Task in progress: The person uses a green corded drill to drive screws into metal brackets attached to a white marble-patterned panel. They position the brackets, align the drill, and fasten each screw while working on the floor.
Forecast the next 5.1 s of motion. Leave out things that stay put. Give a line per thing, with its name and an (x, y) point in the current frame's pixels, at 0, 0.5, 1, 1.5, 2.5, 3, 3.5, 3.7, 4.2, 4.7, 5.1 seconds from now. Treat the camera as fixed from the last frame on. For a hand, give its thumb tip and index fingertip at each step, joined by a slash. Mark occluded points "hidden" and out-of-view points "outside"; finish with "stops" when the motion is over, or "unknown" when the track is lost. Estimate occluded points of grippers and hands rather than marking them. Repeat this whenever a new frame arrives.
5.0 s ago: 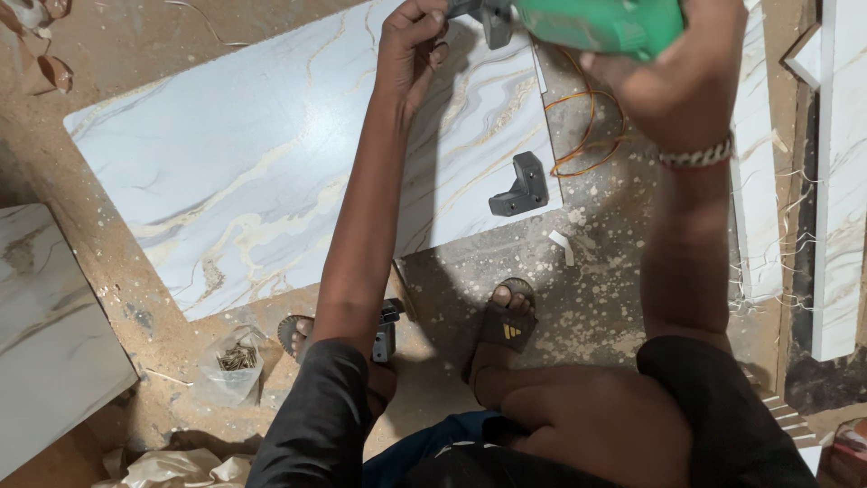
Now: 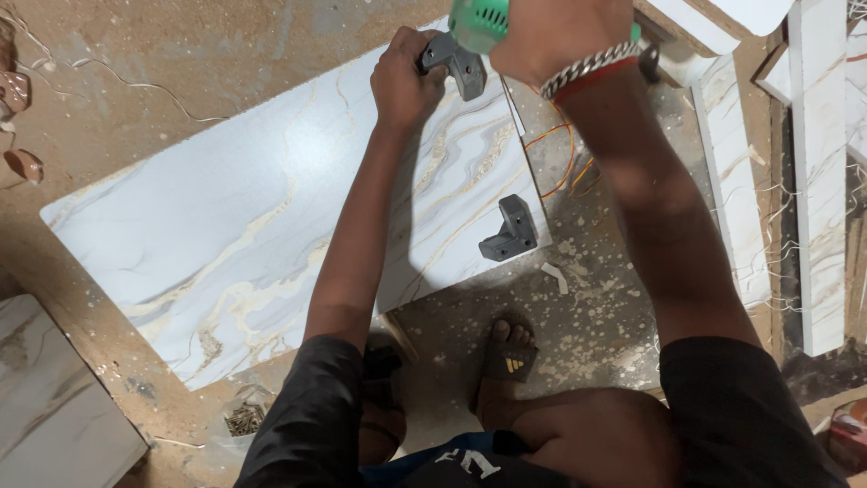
green corded drill: hidden hidden hidden (536, 59) (492, 44) (493, 47) (494, 51) (496, 44) (492, 16) (490, 21) (502, 26)

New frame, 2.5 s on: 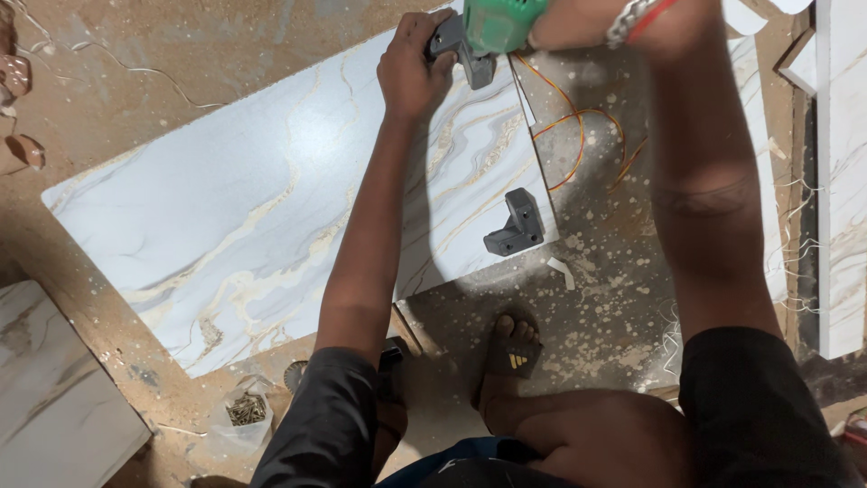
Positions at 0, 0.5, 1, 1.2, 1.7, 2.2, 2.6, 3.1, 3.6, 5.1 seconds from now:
green corded drill: (501, 23) (502, 27) (503, 31) (506, 24) outside outside (512, 1) outside (500, 3) outside
left hand: (453, 57)/(447, 12) (453, 58)/(449, 18) (455, 59)/(450, 17) (453, 59)/(449, 17) (454, 58)/(449, 20) (454, 56)/(448, 18) (456, 55)/(449, 17) (454, 56)/(448, 17) (456, 55)/(447, 11) (454, 43)/outside

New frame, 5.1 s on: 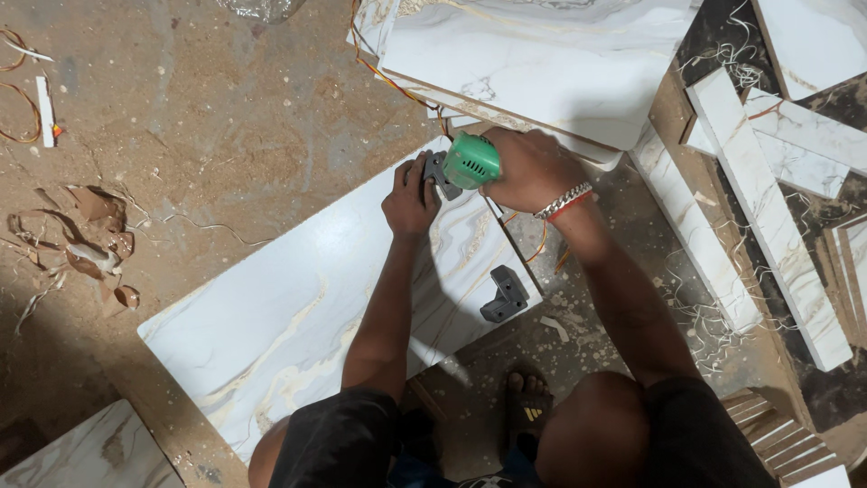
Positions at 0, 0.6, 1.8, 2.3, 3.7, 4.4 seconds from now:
green corded drill: (471, 161) (456, 177) (439, 157) (397, 162) (451, 171) (473, 169)
right hand: (487, 191)/(488, 142) (490, 196)/(464, 153) (467, 173)/(470, 151) (408, 179)/(425, 163) (473, 193)/(466, 153) (487, 195)/(482, 150)

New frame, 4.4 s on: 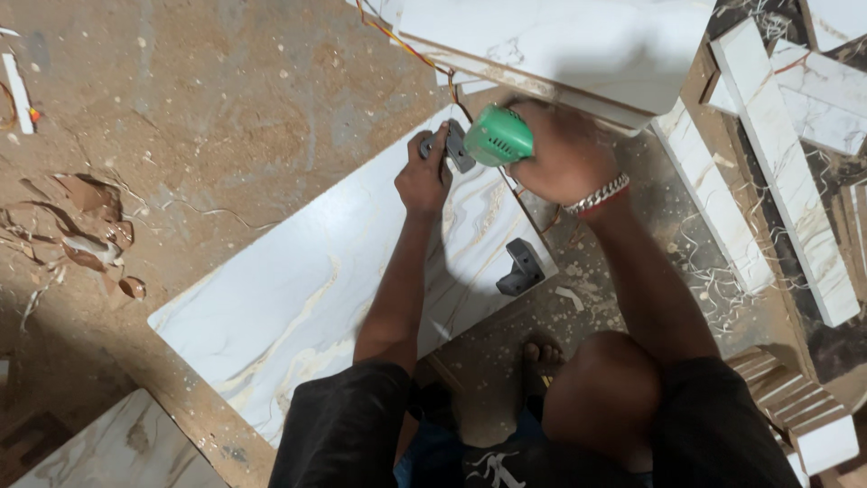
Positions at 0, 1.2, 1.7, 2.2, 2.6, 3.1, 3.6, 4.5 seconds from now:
green corded drill: (499, 137) (463, 130) (461, 130) (462, 131) (479, 138) (608, 229) (569, 222) (510, 144)
left hand: (440, 155)/(446, 121) (474, 172)/(443, 125) (474, 166)/(444, 122) (472, 169)/(443, 128) (477, 175)/(430, 124) (479, 171)/(425, 131) stops
right hand: (515, 164)/(509, 115) (489, 148)/(477, 111) (491, 143)/(480, 109) (489, 146)/(482, 115) (498, 152)/(483, 110) (607, 254)/(633, 208) (567, 247)/(592, 213) (523, 172)/(531, 115)

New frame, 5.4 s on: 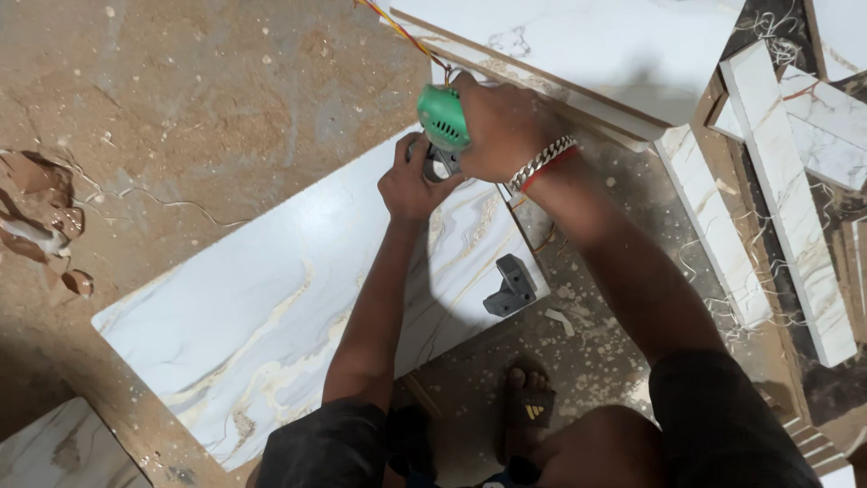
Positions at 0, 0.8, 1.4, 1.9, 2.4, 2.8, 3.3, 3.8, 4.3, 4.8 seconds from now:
green corded drill: (443, 118) (448, 112) (453, 111) (460, 115) (467, 140) (456, 139) (435, 131) (431, 145) (423, 140) (439, 140)
left hand: (469, 177)/(428, 134) (468, 179)/(432, 133) (467, 179)/(435, 131) (466, 179)/(418, 128) (424, 161)/(414, 133) stops
right hand: (475, 158)/(466, 92) (473, 146)/(469, 89) (479, 138)/(471, 82) (482, 136)/(476, 88) (483, 173)/(478, 104) (470, 173)/(466, 111) (453, 127)/(423, 99) (456, 176)/(445, 118) (449, 169)/(443, 111) (458, 163)/(448, 107)

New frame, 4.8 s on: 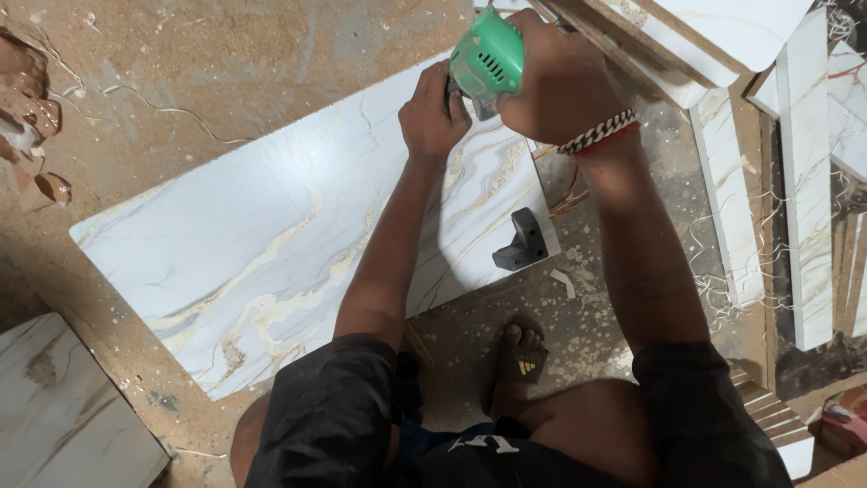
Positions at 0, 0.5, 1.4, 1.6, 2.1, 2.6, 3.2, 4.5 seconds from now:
green corded drill: (488, 57) (537, 53) (508, 50) (488, 41) (501, 36) (514, 38) (496, 22) (486, 15)
right hand: (504, 88)/(506, 17) (534, 97)/(549, 15) (545, 55)/(516, 15) (532, 47)/(510, 6) (535, 54)/outside (532, 74)/(527, 10) (507, 62)/(524, 19) (497, 74)/(513, 40)

